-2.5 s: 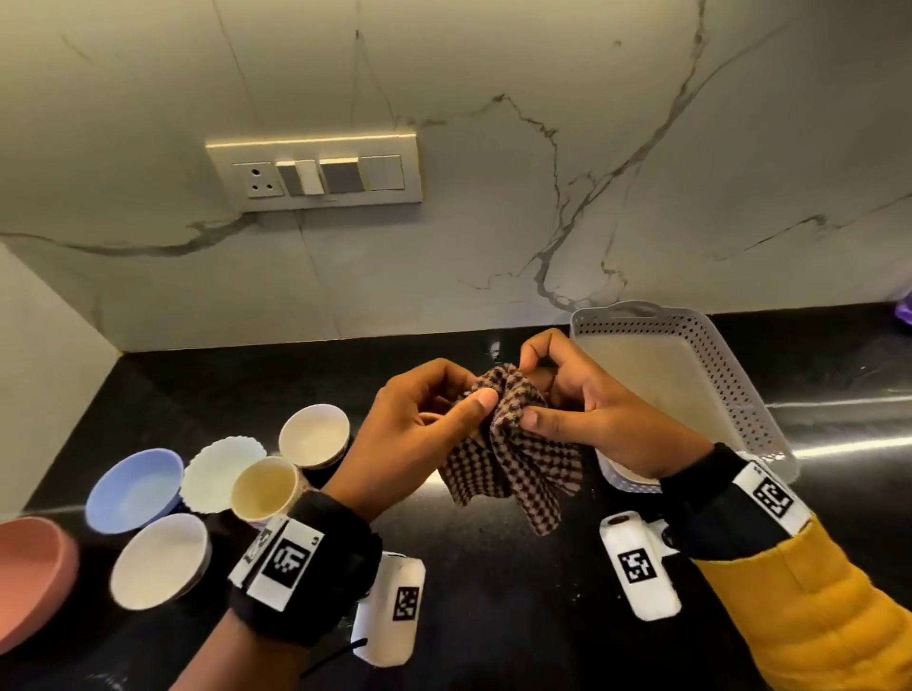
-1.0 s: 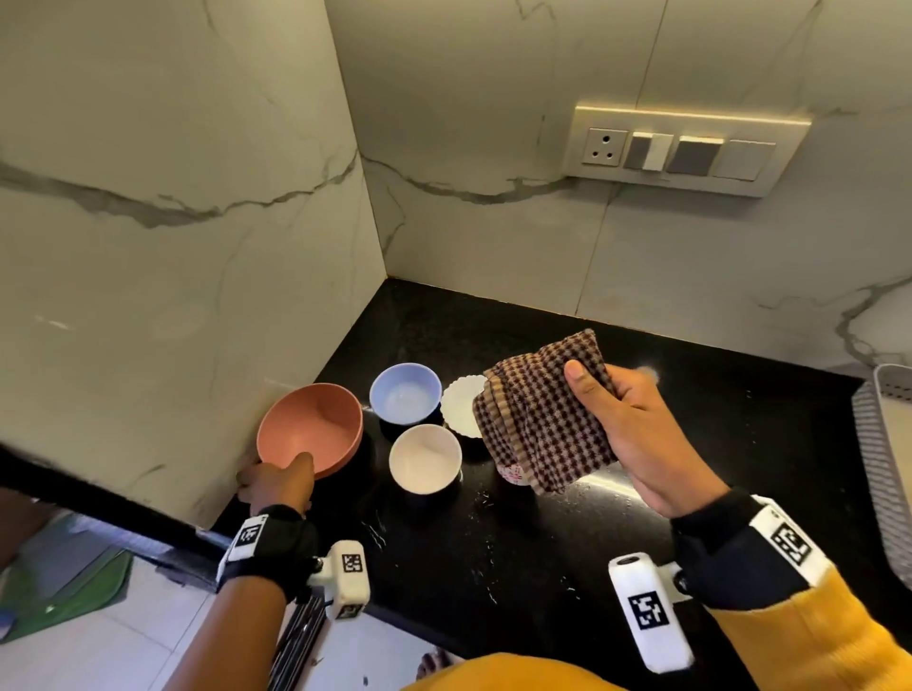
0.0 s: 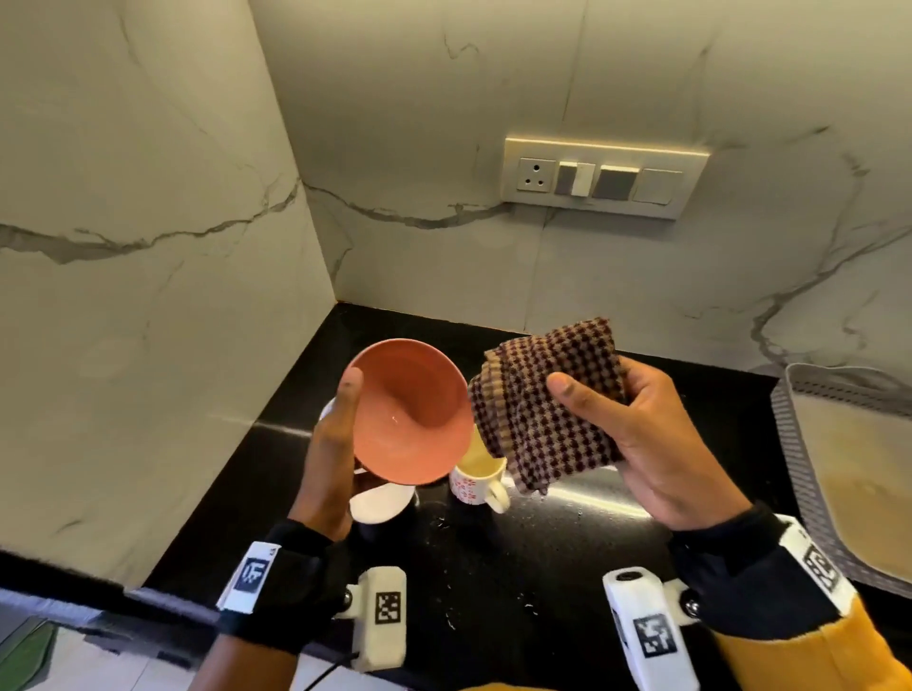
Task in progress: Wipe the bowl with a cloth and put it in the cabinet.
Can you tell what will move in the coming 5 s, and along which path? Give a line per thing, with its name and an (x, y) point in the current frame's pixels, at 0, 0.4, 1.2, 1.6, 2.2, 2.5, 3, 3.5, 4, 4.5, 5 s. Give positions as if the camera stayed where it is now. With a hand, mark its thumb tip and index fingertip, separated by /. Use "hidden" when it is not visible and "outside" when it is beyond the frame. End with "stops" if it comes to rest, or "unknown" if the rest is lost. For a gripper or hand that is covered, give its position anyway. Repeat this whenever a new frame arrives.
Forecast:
brown checkered cloth: (549, 402) (563, 435) (615, 455) (618, 432) (622, 435) (636, 376) (614, 393) (640, 390) (638, 402) (724, 304) (606, 322)
pink bowl: (409, 410) (624, 443) (675, 452) (703, 438) (757, 382) (748, 381) (735, 368) (733, 387) (695, 367) (761, 352) (642, 384)
left hand: (349, 367)/(371, 372) (547, 375)/(559, 384) (609, 361)/(620, 407) (608, 351)/(639, 394) (616, 343)/(624, 358) (624, 340)/(627, 339) (603, 297)/(618, 330) (626, 302)/(646, 354) (578, 306)/(610, 338) (637, 337)/(603, 372) (546, 292)/(586, 322)
right hand: (567, 389)/(556, 362) (566, 415)/(550, 391) (626, 499)/(577, 470) (633, 491)/(587, 450) (618, 420)/(592, 423) (623, 349)/(605, 331) (639, 426)/(605, 423) (671, 441)/(645, 430) (655, 456)/(621, 419) (724, 357)/(691, 309) (612, 372)/(600, 303)

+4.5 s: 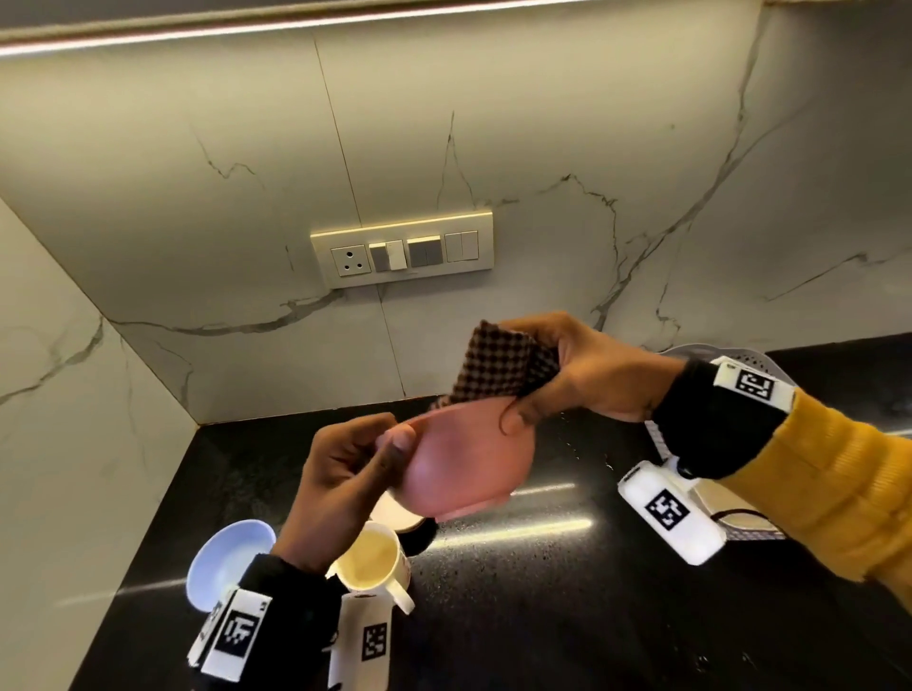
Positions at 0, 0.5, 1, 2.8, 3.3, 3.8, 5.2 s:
brown checkered cloth: (499, 365) (403, 413) (474, 406) hidden hidden (474, 361) (484, 418)
pink bowl: (460, 456) (414, 497) (396, 412) hidden hidden (415, 396) (412, 400)
left hand: (414, 432)/(420, 459) (343, 398)/(405, 405) (309, 359)/(369, 362) unknown
right hand: (511, 415)/(477, 375) (422, 460)/(393, 396) (472, 373)/(437, 353) unknown

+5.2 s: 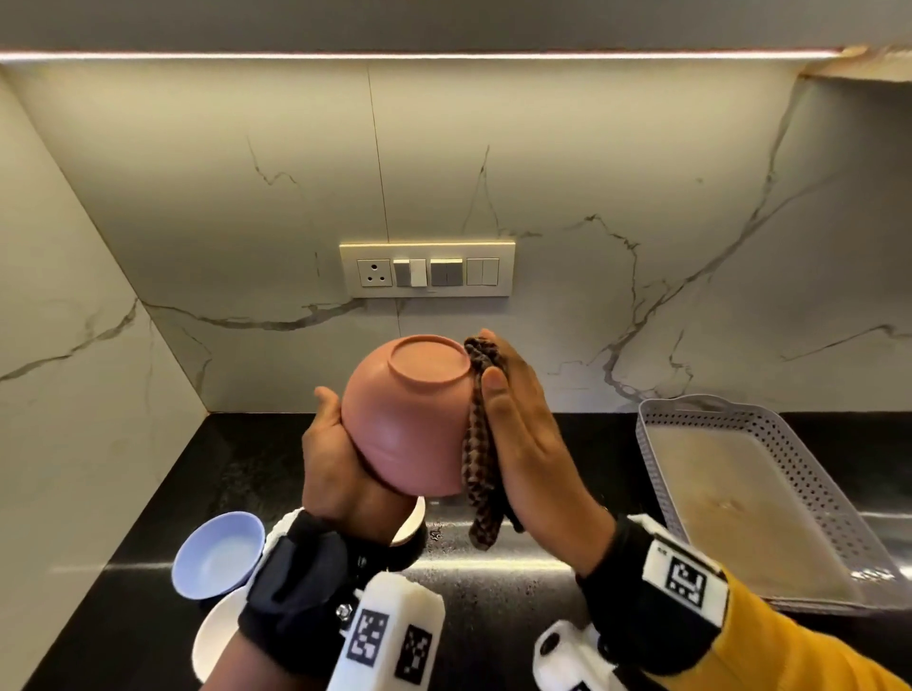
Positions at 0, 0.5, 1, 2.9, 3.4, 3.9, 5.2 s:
brown checkered cloth: (480, 442) (488, 368) (510, 428) (493, 440) (506, 420) (514, 413) (411, 442)
pink bowl: (413, 415) (430, 434) (456, 465) (433, 428) (406, 397) (438, 381) (426, 436)
left hand: (330, 373)/(435, 378) (372, 371)/(443, 366) (416, 351)/(450, 446) (407, 329)/(420, 399) unknown
right hand: (488, 380)/(476, 339) (422, 465)/(384, 398) (457, 352)/(443, 353) (459, 336)/(500, 400) (486, 319)/(494, 354) (484, 340)/(502, 358) (450, 491)/(388, 500)

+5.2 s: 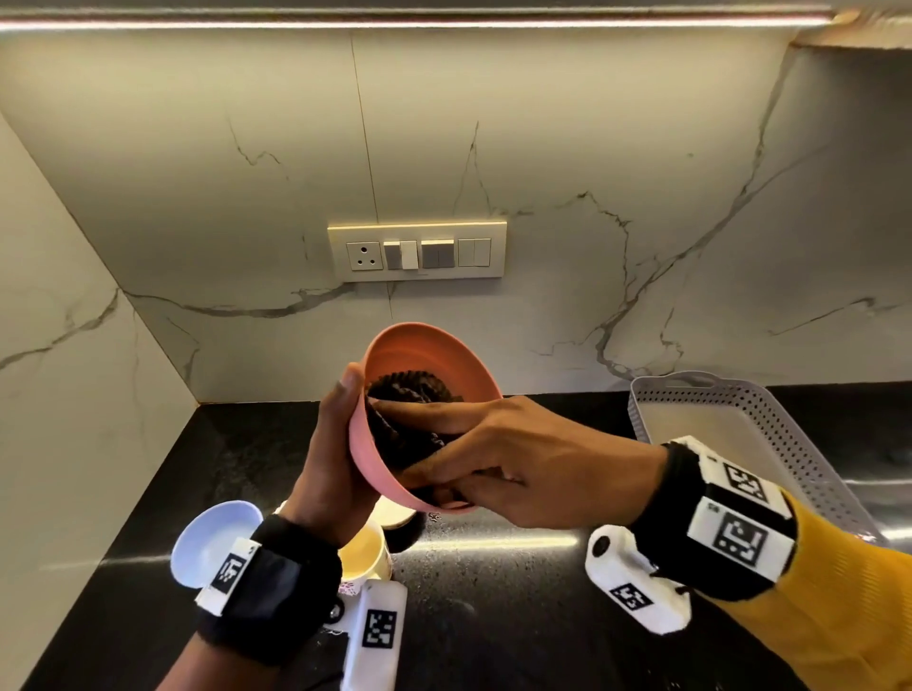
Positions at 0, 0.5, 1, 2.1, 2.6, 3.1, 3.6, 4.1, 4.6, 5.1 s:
brown checkered cloth: (410, 420) (452, 447) (462, 399) (672, 499) (754, 453) (706, 508) stops
pink bowl: (425, 415) (427, 415) (465, 404) (586, 426) (641, 438) (660, 425) (651, 374) (793, 169) hidden outside
left hand: (368, 380)/(435, 384) (412, 389)/(439, 381) (459, 368)/(465, 348) (646, 435)/(588, 361) (703, 465)/(622, 375) (715, 437)/(637, 364) (668, 362)/(617, 340) (733, 281)/(625, 152) unknown
right hand: (451, 468)/(389, 479) (454, 481)/(416, 426) (463, 422)/(430, 379) (640, 486)/(621, 439) (745, 450)/(757, 430) (692, 508)/(699, 487) (738, 482)/(719, 413) outside unknown

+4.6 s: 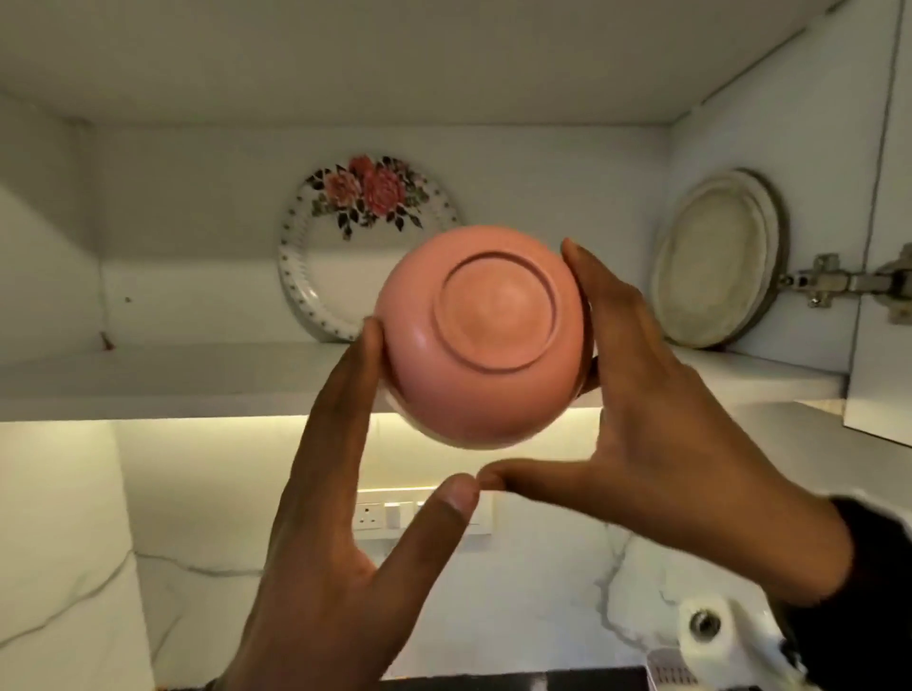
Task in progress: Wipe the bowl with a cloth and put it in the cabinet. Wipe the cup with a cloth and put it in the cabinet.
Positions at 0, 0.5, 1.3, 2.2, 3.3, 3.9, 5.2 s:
pink bowl: (483, 336) (333, 291) (180, 327) (59, 338) hidden hidden hidden
left hand: (461, 510)/(369, 333) (291, 397)/(250, 302) (163, 417)/(152, 388) (148, 418)/(143, 387) outside outside outside
right hand: (481, 509)/(555, 245) (326, 337)/(354, 220) (137, 343)/(207, 300) (35, 294)/(98, 257) outside outside outside

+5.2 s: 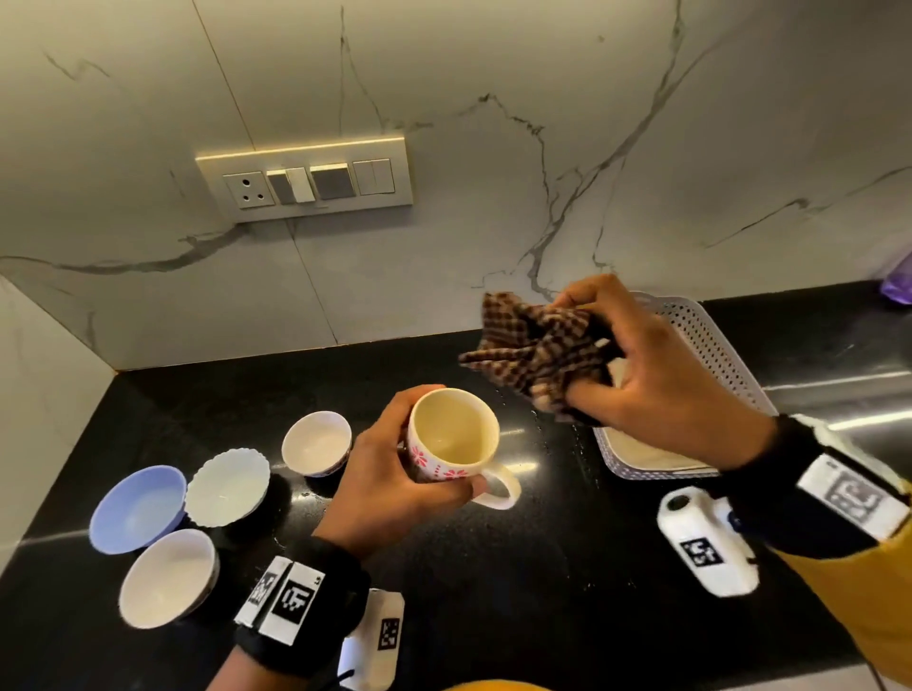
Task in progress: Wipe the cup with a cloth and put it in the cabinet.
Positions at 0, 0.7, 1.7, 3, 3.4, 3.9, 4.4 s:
brown checkered cloth: (539, 353) (434, 504) (334, 375) (325, 350) (248, 346) (281, 308) (177, 386)
white mug with red flowers: (452, 437) (390, 480) (287, 382) (262, 368) (306, 421) (287, 398) (239, 469)
left hand: (481, 489)/(450, 403) (426, 538)/(412, 417) (218, 346)/(276, 337) (191, 316)/(244, 338) (199, 326)/(270, 348) (190, 321)/(269, 356) (204, 302)/(250, 329)
right hand: (553, 391)/(555, 318) (429, 520)/(393, 483) (303, 426)/(281, 390) (322, 393)/(307, 364) (280, 412)/(236, 331) (277, 330)/(284, 351) (240, 358)/(201, 323)

